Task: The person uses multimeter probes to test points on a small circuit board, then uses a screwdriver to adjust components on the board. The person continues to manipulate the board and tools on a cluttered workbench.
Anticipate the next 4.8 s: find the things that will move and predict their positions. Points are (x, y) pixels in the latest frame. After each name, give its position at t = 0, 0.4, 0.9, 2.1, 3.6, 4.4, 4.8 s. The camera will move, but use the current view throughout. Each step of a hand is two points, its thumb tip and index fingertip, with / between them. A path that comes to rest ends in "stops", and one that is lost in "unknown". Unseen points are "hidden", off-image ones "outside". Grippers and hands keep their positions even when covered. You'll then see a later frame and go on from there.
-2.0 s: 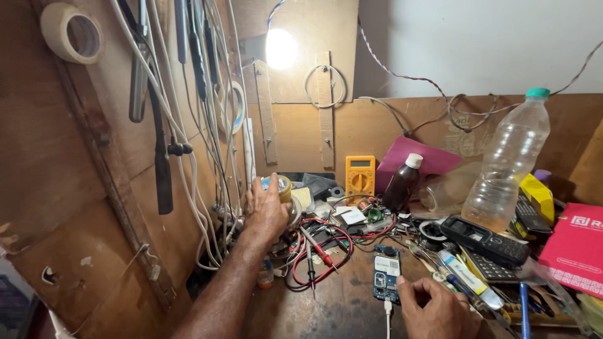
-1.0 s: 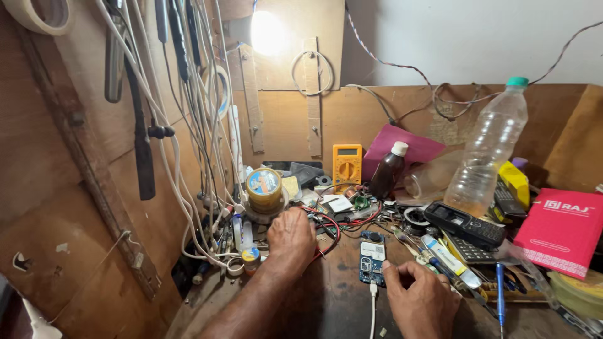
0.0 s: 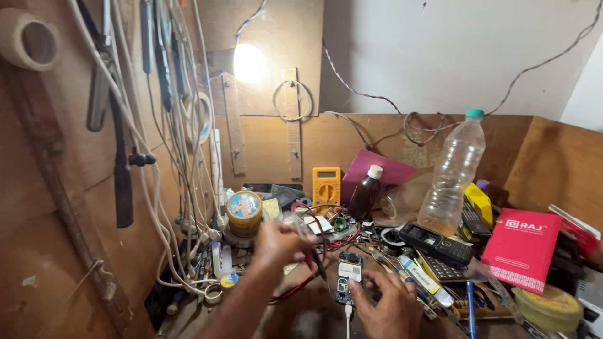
red multimeter probe: (306, 252) (349, 245) (367, 242) (364, 246) (364, 246) (357, 240) (336, 246)
black multimeter probe: (318, 260) (360, 260) (374, 252) (372, 255) (371, 254) (369, 247) (378, 249)
left hand: (312, 241)/(306, 236) (345, 251)/(348, 259) (328, 183)/(324, 185) (334, 171)/(300, 170) (328, 186)/(325, 192) (361, 245)/(361, 242) (330, 234)/(332, 234)
right hand: (350, 286)/(364, 277) (352, 263)/(349, 252) (371, 258)/(366, 263) (366, 260)/(368, 264) (367, 261)/(368, 271) (362, 246)/(357, 247) (381, 245)/(371, 247)

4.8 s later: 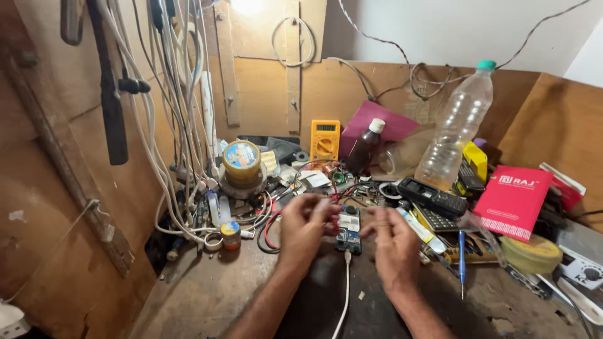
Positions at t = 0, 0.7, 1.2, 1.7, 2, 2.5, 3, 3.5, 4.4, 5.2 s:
red multimeter probe: (333, 212) (314, 220) (302, 214) (309, 223) (307, 222) (308, 225) (310, 226) (312, 226) (308, 230) (307, 231)
black multimeter probe: (375, 216) (373, 218) (380, 209) (374, 227) (376, 227) (381, 228) (382, 230) (382, 233) (381, 239) (380, 240)
left hand: (328, 199)/(329, 200) (315, 225)/(314, 228) (308, 221)/(309, 225) (320, 227)/(320, 222) (318, 226)/(318, 224) (321, 231)/(317, 229) (326, 232)/(321, 232) (329, 234)/(322, 237) (324, 238)/(318, 235) (323, 240)/(318, 235)
right hand: (378, 211)/(367, 214) (370, 218)/(369, 230) (374, 209)/(382, 212) (378, 196)/(372, 211) (370, 228)/(374, 222) (365, 241)/(362, 237) (365, 243)/(363, 240) (363, 245)/(363, 242) (361, 252)/(362, 246) (362, 254)/(362, 247)

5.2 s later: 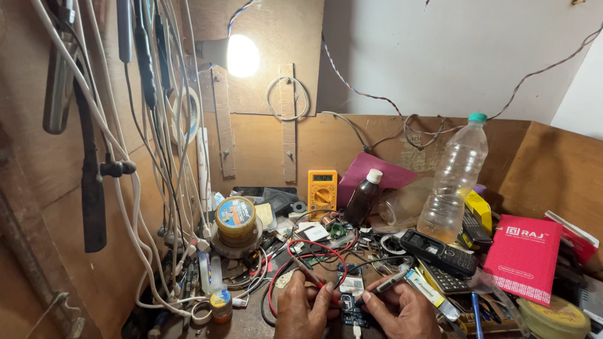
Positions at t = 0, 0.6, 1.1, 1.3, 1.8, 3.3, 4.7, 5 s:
black multimeter probe: (388, 282) (388, 282) (388, 282) (389, 282) (389, 282) (379, 259) (335, 275) (345, 273)
left hand: (328, 285)/(323, 279) (328, 286)/(325, 280) (329, 284)/(325, 282) (329, 284)/(324, 280) (330, 284)/(325, 283) (327, 275)/(322, 272) (320, 271)/(313, 268) (325, 272)/(324, 273)
right hand: (369, 298)/(369, 290) (369, 297)/(369, 290) (369, 297)/(370, 289) (369, 297)/(369, 291) (368, 296)/(368, 290) (372, 282)/(369, 265) (360, 298)/(360, 264) (354, 289)/(357, 282)

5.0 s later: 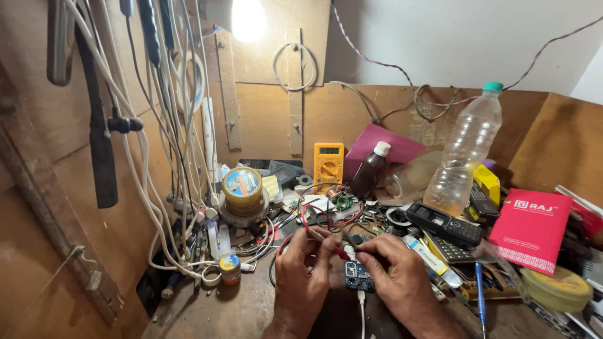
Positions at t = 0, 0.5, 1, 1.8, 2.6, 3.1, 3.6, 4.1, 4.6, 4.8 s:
black multimeter probe: (351, 242) (387, 235) (391, 240) stops
left hand: (332, 239)/(330, 240) (334, 248)/(328, 238) (336, 252)/(331, 246) stops
right hand: (359, 257)/(362, 250) (376, 256)/(373, 242) (372, 256)/(370, 249) stops

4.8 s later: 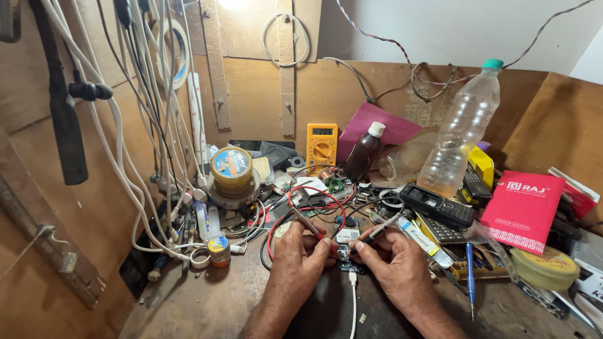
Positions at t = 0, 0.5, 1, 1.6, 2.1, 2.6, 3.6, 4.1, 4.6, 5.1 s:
small blue phone circuit board: (347, 245) (347, 245) (347, 245) (347, 245) (347, 245) (347, 245) (347, 245) (347, 245) (353, 230) (345, 215)
red multimeter probe: (310, 226) (311, 226) (311, 226) (312, 227) (314, 227) (314, 233) (322, 232) (280, 224) stops
black multimeter probe: (381, 228) (381, 228) (381, 228) (381, 228) (382, 223) (382, 226) (325, 224) (264, 214) stops
white USB cable: (355, 303) (355, 303) (355, 303) (355, 303) (355, 303) (355, 303) (355, 303) (355, 303) (355, 303) (336, 301)
left hand: (327, 240)/(323, 233) (327, 239)/(323, 232) (326, 239)/(322, 232) (327, 241)/(323, 233) (329, 238)/(325, 229) (330, 236)/(324, 229) (338, 229)/(333, 226) (278, 226)/(225, 208) (353, 243)/(328, 223) (345, 216)/(341, 214)
right hand: (361, 245)/(359, 239) (362, 246)/(360, 241) (362, 245)/(359, 239) (361, 246)/(359, 240) (360, 240)/(362, 236) (361, 243)/(362, 238) (341, 248)/(338, 235) (388, 218)/(385, 215) (392, 217)/(390, 220) (391, 218)/(388, 220)

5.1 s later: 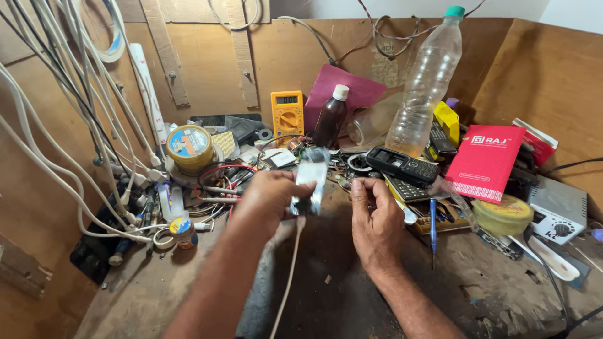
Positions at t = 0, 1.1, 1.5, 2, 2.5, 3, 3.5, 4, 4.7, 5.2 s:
small blue phone circuit board: (309, 184) (293, 184) (283, 179) (291, 176) (306, 161) (317, 159) (321, 157) (317, 184) (313, 211) (323, 206)
white USB cable: (291, 271) (283, 256) (284, 263) (296, 265) (302, 259) (311, 254) (316, 257) (305, 267) (278, 285) (216, 253)
left hand: (312, 186)/(309, 184) (303, 190)/(308, 176) (294, 183)/(301, 168) (298, 190)/(295, 181) (309, 175)/(308, 167) (317, 173)/(316, 164) (315, 158)/(308, 153) (312, 202)/(320, 200) (313, 223)/(313, 220) (219, 146)/(219, 125)
right hand: (355, 183)/(354, 186) (326, 199)/(326, 218) (292, 223)/(301, 231) (305, 212)/(311, 230) (314, 202)/(319, 216) (324, 197)/(323, 211) (328, 196)/(324, 212) (341, 191)/(335, 198) (322, 200)/(322, 206) (338, 193)/(340, 201)

